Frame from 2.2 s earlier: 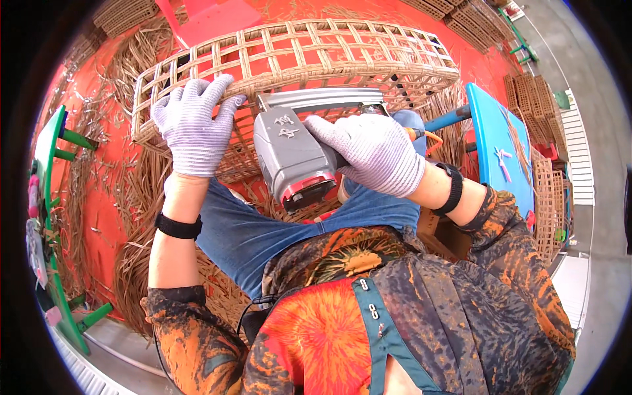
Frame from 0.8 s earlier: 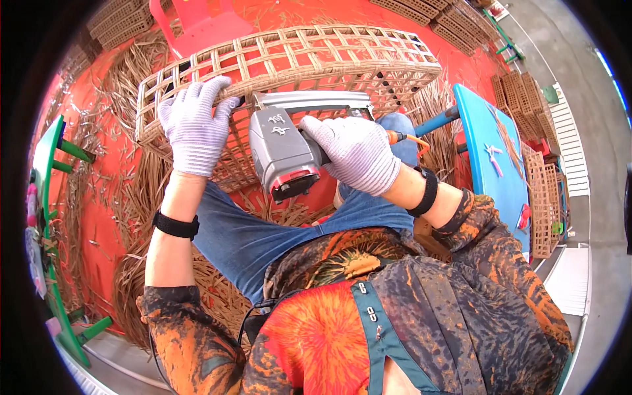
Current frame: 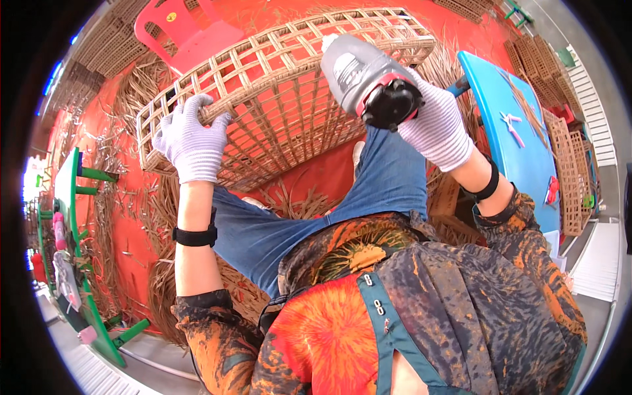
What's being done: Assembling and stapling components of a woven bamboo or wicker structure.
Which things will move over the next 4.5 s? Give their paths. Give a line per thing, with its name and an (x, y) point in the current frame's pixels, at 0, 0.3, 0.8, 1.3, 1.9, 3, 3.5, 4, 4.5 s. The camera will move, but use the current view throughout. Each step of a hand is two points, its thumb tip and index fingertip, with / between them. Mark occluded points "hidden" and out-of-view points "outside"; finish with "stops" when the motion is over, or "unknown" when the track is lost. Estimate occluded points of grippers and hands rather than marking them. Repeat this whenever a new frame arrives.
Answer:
woven wicker basket: (281, 94) (276, 93) (276, 100) (276, 90) (288, 95) (282, 103) (294, 97) stops
grey pneumatic staple gun: (370, 84) (373, 60) (452, 89) (486, 92) (460, 21) (365, 24) (395, 24) stops
left hand: (222, 116)/(207, 101) (222, 120)/(205, 101) (206, 117)/(190, 101) (191, 119)/(186, 101) (232, 64)/(228, 47) (248, 111)/(241, 92) (252, 113)/(242, 94) (249, 117)/(239, 98) (248, 120)/(239, 102)
right hand: (382, 109)/(383, 65) (382, 97)/(387, 53) (432, 79)/(435, 66) (467, 106)/(475, 95) (458, 68)/(452, 45) (395, 57)/(382, 34) (420, 56)/(400, 24) (421, 50)/(402, 28) (421, 46)/(407, 36)

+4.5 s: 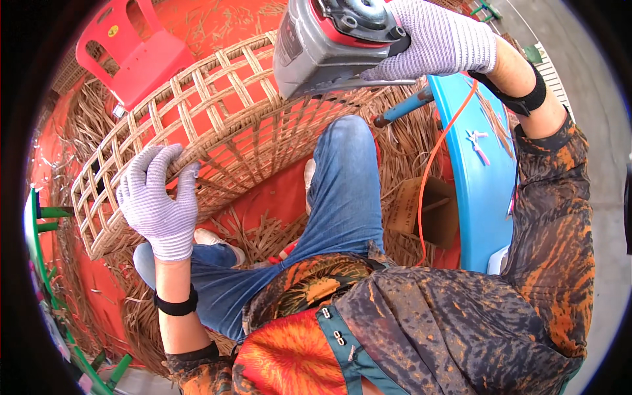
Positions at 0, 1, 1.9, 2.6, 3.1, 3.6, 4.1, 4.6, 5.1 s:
woven wicker basket: (227, 138) (227, 136) (243, 130) (245, 130) (245, 131) (248, 126) (255, 105) (235, 113) (233, 115)
grey pneumatic staple gun: (336, 47) (322, 48) (348, 129) (322, 139) (320, 140) (319, 141) (363, 128) (421, 61) (397, 42)
left hand: (185, 164)/(172, 147) (183, 162)/(169, 147) (250, 103)/(245, 82) (249, 102)/(245, 82) (248, 103)/(245, 83) (249, 102)/(244, 83) (249, 105)/(243, 82) (298, 84)/(295, 64) (301, 88)/(292, 72)
right hand: (370, 74)/(354, 61) (361, 72)/(369, 66) (373, 141)/(362, 107) (353, 143)/(331, 116) (351, 140)/(329, 115) (349, 141)/(328, 115) (384, 137)/(378, 106) (425, 94)/(424, 71) (417, 74)/(404, 56)

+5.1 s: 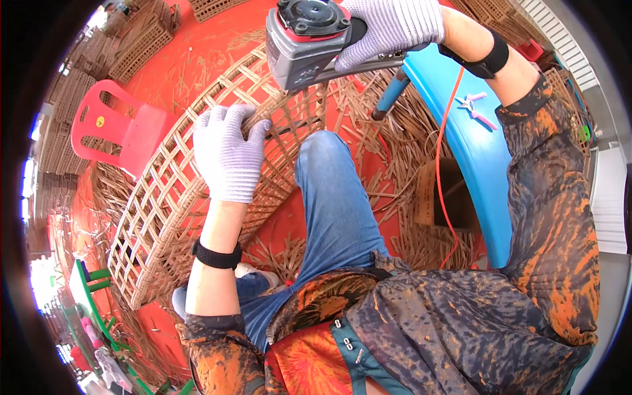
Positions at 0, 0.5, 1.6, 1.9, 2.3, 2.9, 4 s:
woven wicker basket: (212, 168) (214, 169) (214, 171) (212, 163) (226, 166) (227, 163) (221, 159)
grey pneumatic staple gun: (314, 44) (300, 40) (289, 38) (329, 19) (408, 61) (366, 77) (478, 107)
left hand: (262, 122)/(247, 112) (262, 128)/(248, 117) (256, 130)/(242, 119) (254, 124)/(247, 104) (248, 99)/(253, 92) (279, 72)/(275, 68) (119, 230)/(112, 226)
right hand: (345, 67)/(333, 53) (339, 57)/(318, 42) (331, 56)/(329, 48) (338, 48)/(328, 36) (394, 101)/(393, 73) (371, 109)/(366, 82) (466, 124)/(471, 113)

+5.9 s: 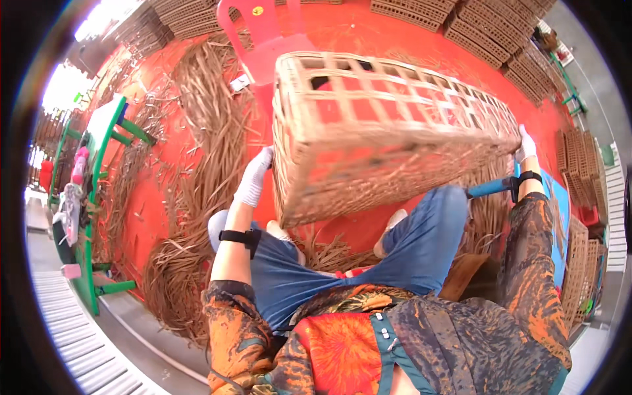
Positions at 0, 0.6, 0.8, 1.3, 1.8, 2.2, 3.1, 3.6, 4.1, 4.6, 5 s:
woven wicker basket: (380, 133) (398, 106) (401, 128) (396, 154) (395, 153) (399, 138) (390, 116) (370, 108) (364, 110) (370, 114) (371, 112)
left hand: (261, 150)/(272, 148) (344, 45)/(338, 66) (359, 84)/(340, 80) (304, 87)/(287, 102) (351, 166)/(385, 134) (388, 141)/(393, 121) (375, 125)/(386, 103) (354, 120)/(372, 102) (369, 113)/(387, 100) (313, 116)/(317, 93) (326, 103)/(329, 87)
right hand: (518, 122)/(508, 123) (519, 134)/(513, 133) (517, 107)/(496, 104) (511, 125)/(499, 123) (426, 174)/(435, 150) (419, 143)/(427, 129) (427, 130)/(434, 117) (397, 123)/(401, 107) (417, 120)/(421, 101) (377, 116)/(378, 100) (385, 108)/(390, 96)

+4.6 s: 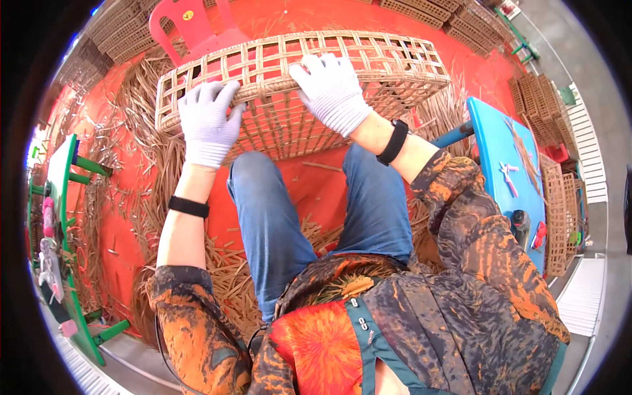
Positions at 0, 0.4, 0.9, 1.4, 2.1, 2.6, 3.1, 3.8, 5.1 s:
woven wicker basket: (291, 89) (293, 87) (292, 91) (298, 89) (297, 90) (311, 80) (317, 81) (304, 103) (314, 108)
left hand: (237, 106)/(236, 82) (248, 89)/(247, 73) (216, 102)/(216, 83) (229, 105)/(224, 87) (190, 112)/(188, 86) (200, 105)/(200, 79) (177, 77)/(179, 60) (181, 92)/(188, 77) (227, 78)/(236, 64)
right hand: (299, 89)/(297, 73) (307, 80)/(310, 67) (295, 96)/(292, 72) (271, 91)/(270, 78) (250, 98)/(237, 78) (237, 85)/(242, 78) (235, 115)/(234, 95) (234, 76)/(245, 67) (319, 58)/(317, 49)

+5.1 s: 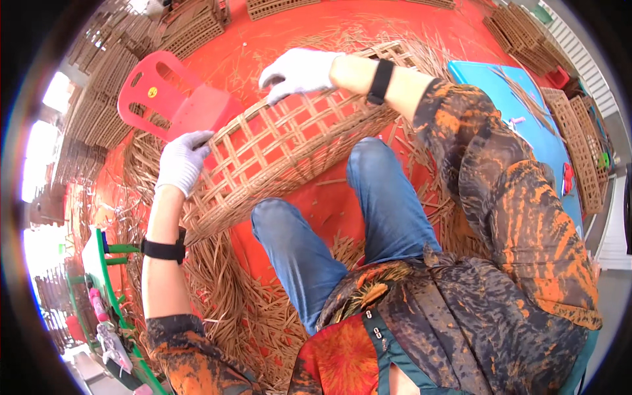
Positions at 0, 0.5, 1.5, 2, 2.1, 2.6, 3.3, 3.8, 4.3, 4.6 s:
woven wicker basket: (291, 143) (307, 131) (312, 130) (317, 133) (317, 125) (318, 127) (301, 138) (282, 145) (281, 131) (285, 137)
grey pneumatic staple gun: (547, 182) (547, 182) (547, 182) (547, 182) (547, 182) (547, 182) (547, 182) (547, 182) (536, 181) (554, 156)
left hand: (207, 146)/(210, 131) (235, 124)/(242, 118) (287, 90)/(288, 87) (286, 100)/(286, 87) (284, 99)/(285, 85) (282, 98)/(282, 85) (274, 101)/(272, 87) (169, 188)/(160, 173) (162, 185)/(152, 180) (163, 194)/(158, 184)
right hand: (272, 100)/(270, 89) (286, 99)/(283, 91) (348, 68)/(344, 61) (356, 62)/(351, 58) (370, 58)/(361, 51) (373, 51)/(369, 48) (341, 61)/(338, 60) (537, 129)/(537, 128) (530, 188)/(542, 184) (552, 155)/(559, 149)

